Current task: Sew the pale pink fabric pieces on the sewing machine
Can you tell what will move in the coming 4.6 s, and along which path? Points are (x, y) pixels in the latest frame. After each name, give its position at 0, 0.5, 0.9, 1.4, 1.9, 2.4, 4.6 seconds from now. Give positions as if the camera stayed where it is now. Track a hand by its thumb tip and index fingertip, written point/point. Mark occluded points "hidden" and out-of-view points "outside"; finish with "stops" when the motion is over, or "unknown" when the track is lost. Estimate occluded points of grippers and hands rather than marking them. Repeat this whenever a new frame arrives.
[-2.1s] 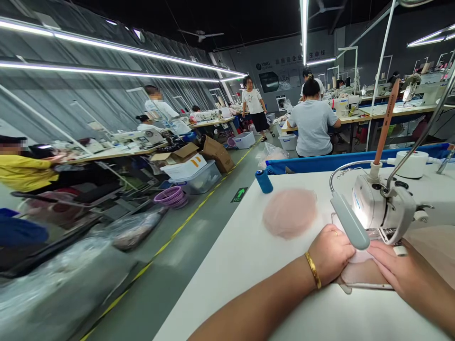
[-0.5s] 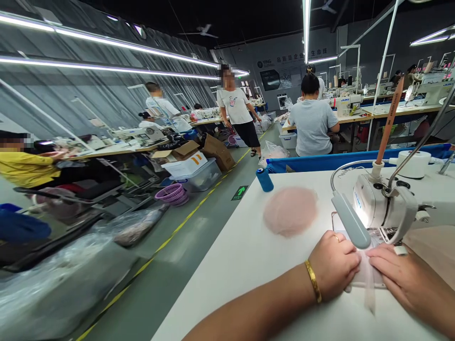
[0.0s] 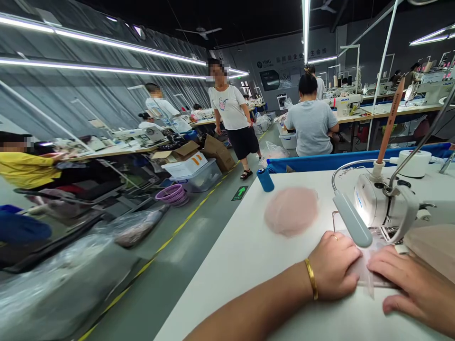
pale pink sheer fabric piece: (365, 265) (372, 266) (372, 247) (369, 261) (368, 256) (365, 248) (349, 265)
left hand: (357, 278)/(360, 261) (365, 290)/(364, 255) (376, 283)/(362, 259) (369, 289)/(364, 289) (362, 270)/(359, 273) (361, 251)/(360, 259) (358, 315)/(357, 293)
right hand: (381, 295)/(371, 278) (392, 291)/(379, 267) (382, 255)/(376, 260) (382, 289)/(382, 295) (380, 275)/(372, 271) (371, 258)/(363, 259) (353, 301)/(338, 284)

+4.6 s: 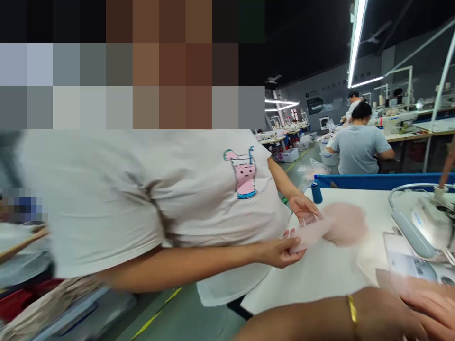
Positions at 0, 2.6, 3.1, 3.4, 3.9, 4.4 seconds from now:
pale pink sheer fabric piece: (405, 284) outside outside stops
pale pink sheer fabric piece: (313, 232) (426, 314) (425, 312) (415, 314) (417, 312) (408, 304)
left hand: (418, 336)/(416, 316) (403, 317)/(419, 308) outside/(407, 301) (399, 311)/(393, 299) (400, 294)/(398, 287) (401, 284)/(401, 271)
right hand: (411, 325)/(394, 299) outside outside/(453, 331) unknown

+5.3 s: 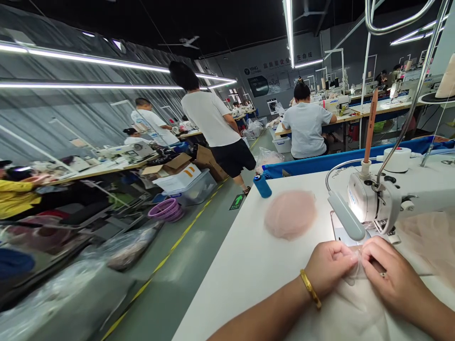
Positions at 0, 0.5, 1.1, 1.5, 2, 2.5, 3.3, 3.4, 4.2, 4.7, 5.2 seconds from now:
pale pink sheer fabric piece: (357, 275) (358, 275) (358, 272) (359, 272) (359, 275) (360, 275) (358, 272) (358, 272) (360, 273) (362, 272) (358, 264)
left hand: (358, 260)/(352, 266) (361, 258)/(353, 264) (364, 258)/(359, 266) (357, 262)/(357, 266) (359, 267)/(355, 269) (363, 268)/(352, 260) (357, 262)/(358, 266) (357, 263)/(358, 266) (362, 269)/(361, 258) (363, 269)/(356, 272) (353, 257)/(349, 250)
right hand: (366, 257)/(368, 270) (363, 256)/(367, 269) (361, 255)/(359, 263) (365, 257)/(361, 266) (366, 261)/(360, 270) (363, 259)/(364, 271) (365, 262)/(360, 266) (364, 262)/(361, 268) (366, 262)/(368, 275) (364, 259)/(368, 274) (364, 252)/(369, 258)

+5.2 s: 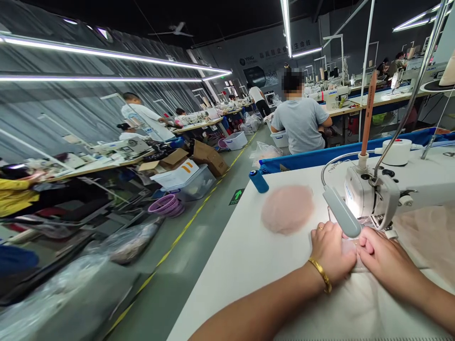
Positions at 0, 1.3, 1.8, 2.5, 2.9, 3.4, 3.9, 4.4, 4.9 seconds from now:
pale pink sheer fabric piece: (355, 258) (360, 256) (360, 256) (356, 240) (362, 252) (361, 252) (359, 250) (360, 248) (358, 243)
left hand: (349, 252)/(345, 244) (352, 248)/(354, 249) (375, 291)/(355, 258) (352, 242)/(357, 249) (352, 267)/(348, 272) (352, 258)/(349, 264) (352, 255)/(353, 258) (353, 251)/(353, 255) (350, 242)/(348, 248)
right hand: (361, 246)/(366, 252) (368, 244)/(362, 246) (375, 256)/(360, 250) (367, 238)/(365, 246) (375, 261)/(366, 263) (376, 255)/(365, 255) (376, 255)/(360, 253) (377, 252)/(360, 254) (374, 246)/(359, 239)

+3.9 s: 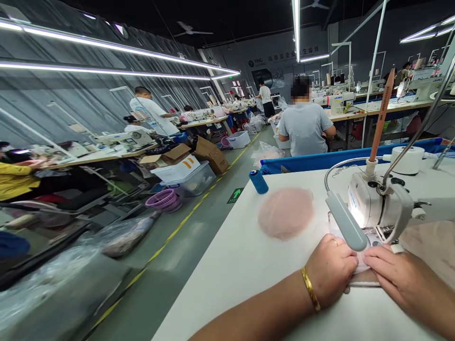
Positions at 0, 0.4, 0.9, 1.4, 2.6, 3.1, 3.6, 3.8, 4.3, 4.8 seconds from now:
pale pink sheer fabric piece: (360, 262) (361, 260) (359, 254) (358, 250) (368, 252) (365, 262) (367, 262) (366, 259) (363, 249) (362, 249)
left hand: (353, 267)/(354, 271) (354, 263)/(353, 267) (351, 252)/(348, 259) (348, 252)/(349, 255) (365, 287)/(353, 268) (357, 274)/(356, 268) (360, 276)/(361, 270) (358, 269)/(359, 266) (369, 269)/(363, 245) (356, 250)/(358, 250)
right hand: (379, 269)/(361, 266) (379, 266)/(361, 267) (376, 259)/(360, 250) (376, 260)/(359, 250) (390, 258)/(372, 259) (381, 271)/(362, 271) (384, 265)/(366, 266) (382, 265)/(363, 261) (372, 256)/(364, 256) (369, 255)/(366, 256)

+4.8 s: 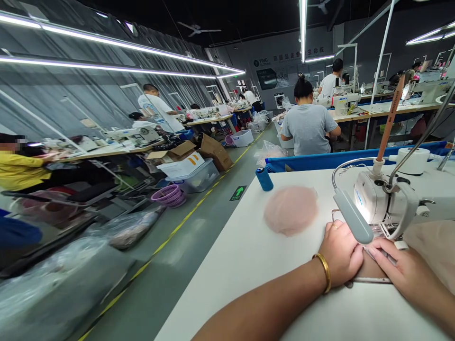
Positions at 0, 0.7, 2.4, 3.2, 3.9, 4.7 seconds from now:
pale pink sheer fabric piece: (365, 246) (366, 248) hidden (278, 261) (284, 223) (383, 303)
right hand: (372, 253)/(368, 254) (377, 260)/(363, 258) (382, 269)/(362, 256) unknown

